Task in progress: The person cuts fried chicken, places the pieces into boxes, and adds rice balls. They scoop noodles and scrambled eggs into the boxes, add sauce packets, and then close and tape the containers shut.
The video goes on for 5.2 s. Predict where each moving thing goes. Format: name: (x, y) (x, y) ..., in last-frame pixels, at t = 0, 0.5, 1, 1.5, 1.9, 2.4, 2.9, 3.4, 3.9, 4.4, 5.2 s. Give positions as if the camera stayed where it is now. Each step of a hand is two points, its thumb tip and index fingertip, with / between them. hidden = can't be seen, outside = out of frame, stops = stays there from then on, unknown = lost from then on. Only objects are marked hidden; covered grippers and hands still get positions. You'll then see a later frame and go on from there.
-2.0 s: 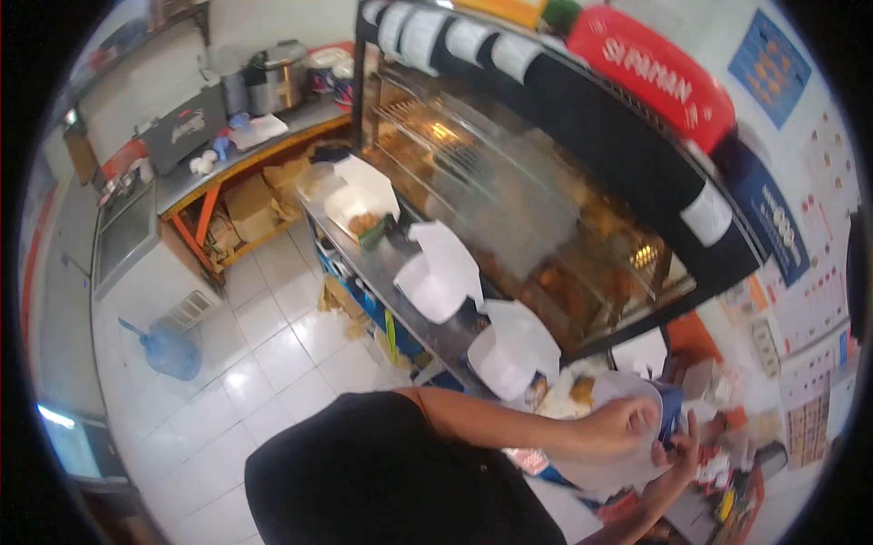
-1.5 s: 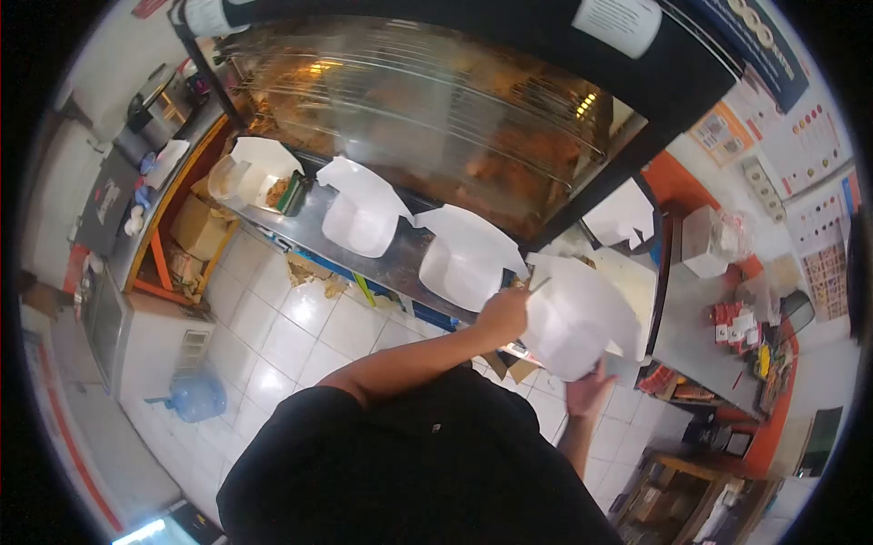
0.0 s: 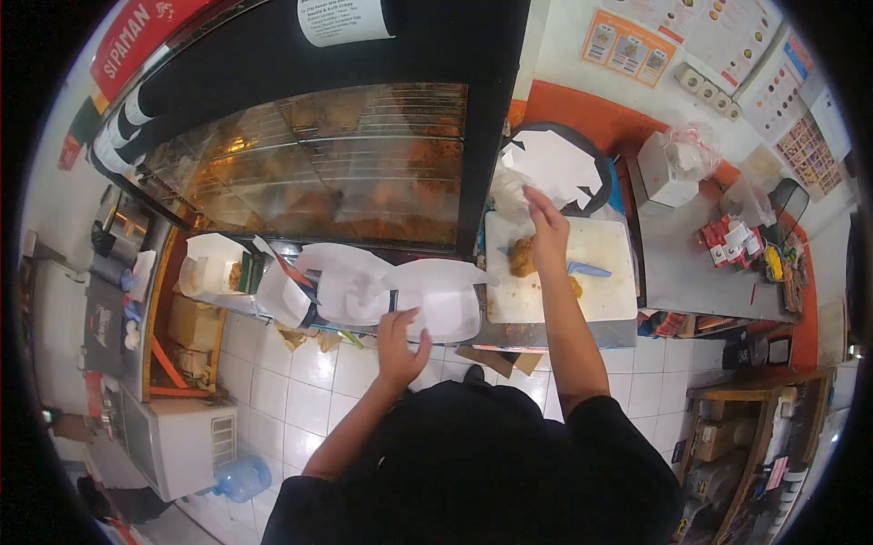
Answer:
blue kitchen knife: (587, 270) (587, 270) (587, 270) (587, 270) (587, 270) (576, 264) (611, 268) (602, 271) (602, 281) (600, 285) (608, 279)
fried chicken piece: (574, 287) (574, 287) (574, 287) (574, 287) (574, 287) (582, 286) (595, 277) (608, 271) (599, 273) stops
left hand: (424, 335)/(415, 310) (508, 302)/(511, 291) (482, 333)/(494, 320) (559, 279)/(584, 285) (591, 261)/(596, 255) (571, 304)/(563, 278) (588, 293)/(584, 270) (585, 273)/(594, 251) (575, 273)/(583, 256) (571, 273)/(575, 255) (580, 269)/(589, 248)
right hand: (531, 208)/(529, 189) (550, 322)/(567, 299) (486, 342)/(488, 338) (575, 317)/(576, 311) (593, 316)/(593, 311) (600, 271)/(598, 259) (643, 292)/(640, 283) (622, 298)/(623, 304) (617, 300)/(620, 306) (614, 303)/(619, 309) (622, 299)/(627, 307)

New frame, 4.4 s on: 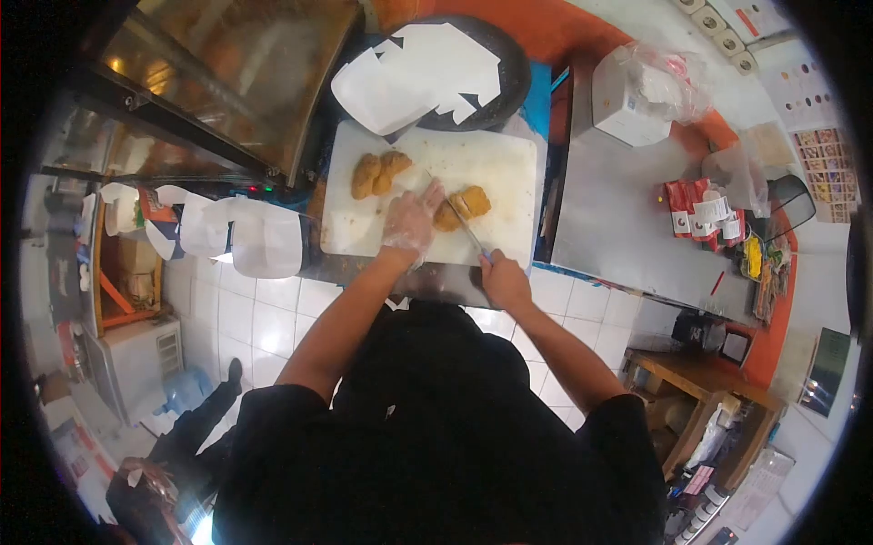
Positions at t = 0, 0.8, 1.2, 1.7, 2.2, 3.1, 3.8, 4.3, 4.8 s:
blue kitchen knife: (468, 229) (483, 222) (495, 211) (510, 206) (509, 239) (511, 219) (511, 233) (466, 227) (464, 229)
fried chicken piece: (462, 208) (469, 206) (472, 204) (466, 207) (462, 210) (288, 226) stops
fried chicken piece: (393, 168) (393, 168) (393, 168) (393, 168) (393, 168) (393, 168) (417, 187) (459, 214) (459, 214)
left hand: (424, 209)/(438, 184) (438, 204)/(459, 177) (449, 194)/(475, 166) (440, 229)/(433, 208) (476, 210)/(449, 190) (285, 233)/(270, 221) (401, 207)/(404, 188) (422, 212)/(445, 184) (424, 209)/(445, 185)
right hand: (482, 257)/(493, 264) (496, 254)/(506, 264) (506, 247)/(514, 257) (520, 247)/(527, 256) (514, 282)/(515, 294) (514, 265)/(517, 282) (521, 281)/(511, 297) (480, 258)/(483, 275) (478, 258)/(480, 278)

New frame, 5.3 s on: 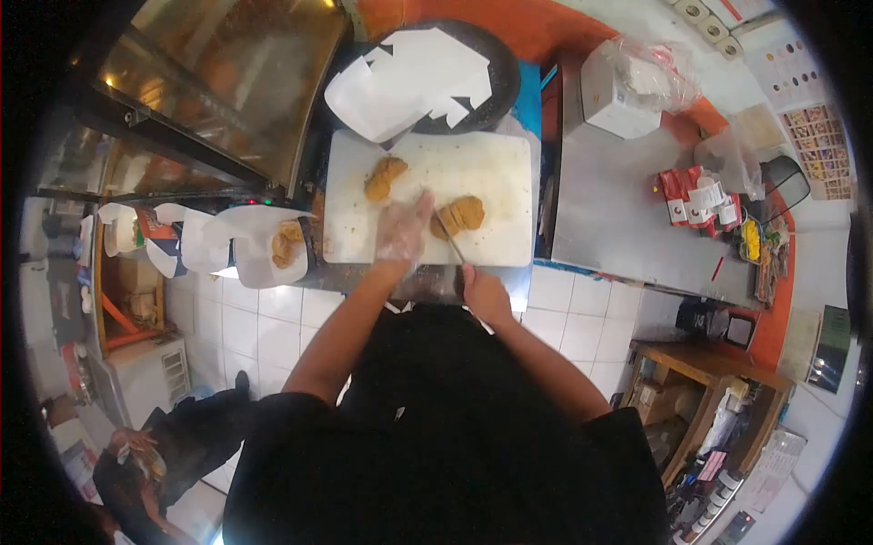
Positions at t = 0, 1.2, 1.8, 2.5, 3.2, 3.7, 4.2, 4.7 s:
blue kitchen knife: (452, 243) (503, 212) (518, 239) (523, 220) (496, 230) (485, 218) (436, 215) (423, 216)
fried chicken piece: (457, 217) (461, 215) (443, 218) (220, 263) (225, 251) stops
fried chicken piece: (385, 178) (385, 178) (385, 178) (385, 178) (385, 178) (385, 178) (388, 180) (415, 208)
left hand: (411, 229)/(427, 202) (436, 224)/(426, 200) (468, 223)/(460, 209) (219, 257)/(220, 251) (189, 271)/(184, 258) (126, 255)/(124, 249) (397, 199)/(380, 175) (384, 209)/(392, 179)
right hand: (467, 265)/(471, 284) (519, 248)/(518, 268) (529, 277)/(526, 303) (535, 253)/(528, 280) (510, 269)/(504, 294) (501, 260)/(499, 282) (461, 258)/(464, 280) (444, 240)/(455, 261)

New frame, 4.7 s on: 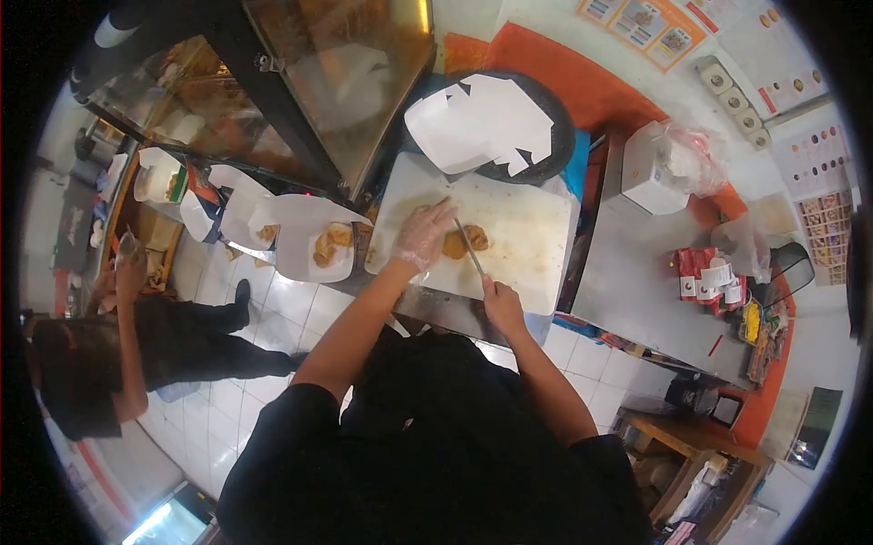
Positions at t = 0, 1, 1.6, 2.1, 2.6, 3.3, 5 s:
blue kitchen knife: (471, 251) (463, 251) (463, 251) (463, 248) (484, 245) (505, 243) hidden
left hand: (438, 235)/(452, 210) (423, 231)/(444, 206) (428, 226)/(450, 203) (430, 227)/(452, 199) (444, 214)/(468, 193) (436, 236)/(438, 223) unknown
right hand: (486, 276)/(489, 297) (477, 280)/(481, 302) (479, 278)/(479, 300) (477, 277)/(480, 298) (502, 276)/(501, 297) (522, 278)/(523, 303) unknown

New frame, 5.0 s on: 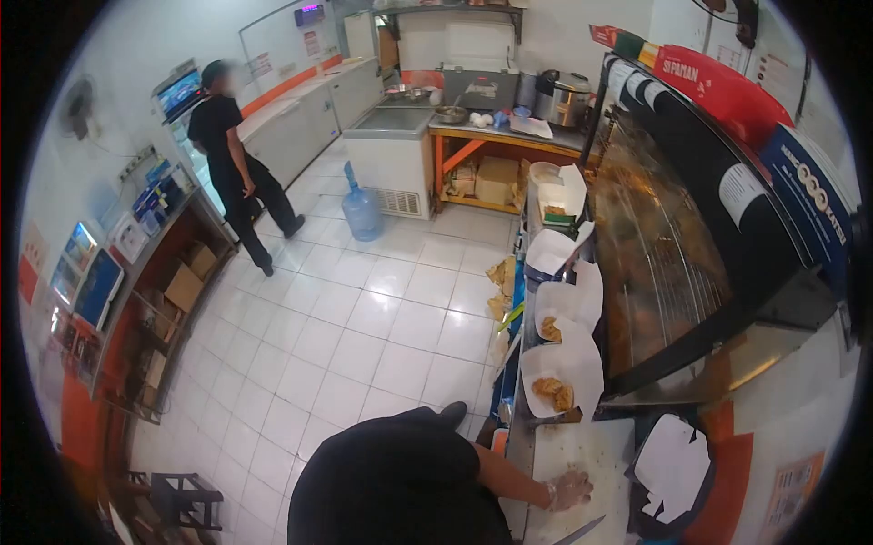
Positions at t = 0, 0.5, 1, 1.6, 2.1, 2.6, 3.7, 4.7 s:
fried chicken piece: hidden hidden hidden (556, 241) (555, 265) stops

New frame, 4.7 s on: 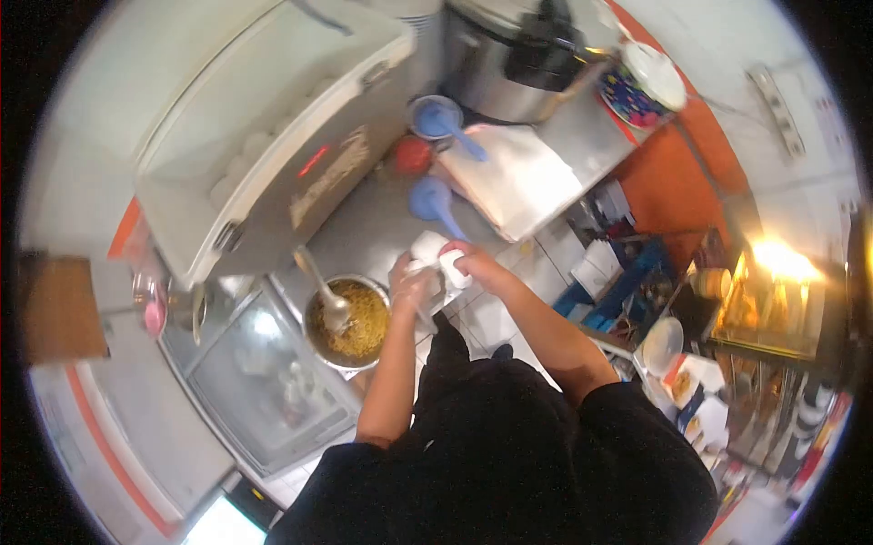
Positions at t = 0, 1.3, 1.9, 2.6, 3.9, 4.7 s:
white paper-wrapped rice ball: (424, 277) (684, 418) (693, 430) (700, 473) hidden hidden
white paper-wrapped rice ball: (428, 248) (704, 419) (706, 439) (724, 455) hidden hidden
white paper-wrapped rice ball: (456, 267) (702, 438) (710, 435) (710, 435) hidden hidden
metal serving spoon: (327, 297) (327, 297) (327, 297) (327, 297) (327, 297) (360, 305)
left hand: (430, 271)/(408, 255) (694, 428)/(689, 416) (701, 431)/(701, 424) (711, 463)/(703, 458) (444, 393)/(437, 385) (327, 361)/(322, 358)
right hand: (461, 273)/(441, 258) (696, 435)/(699, 425) (696, 443)/(704, 440) (703, 469)/(703, 476) (639, 379)/(641, 369) (372, 306)/(374, 293)

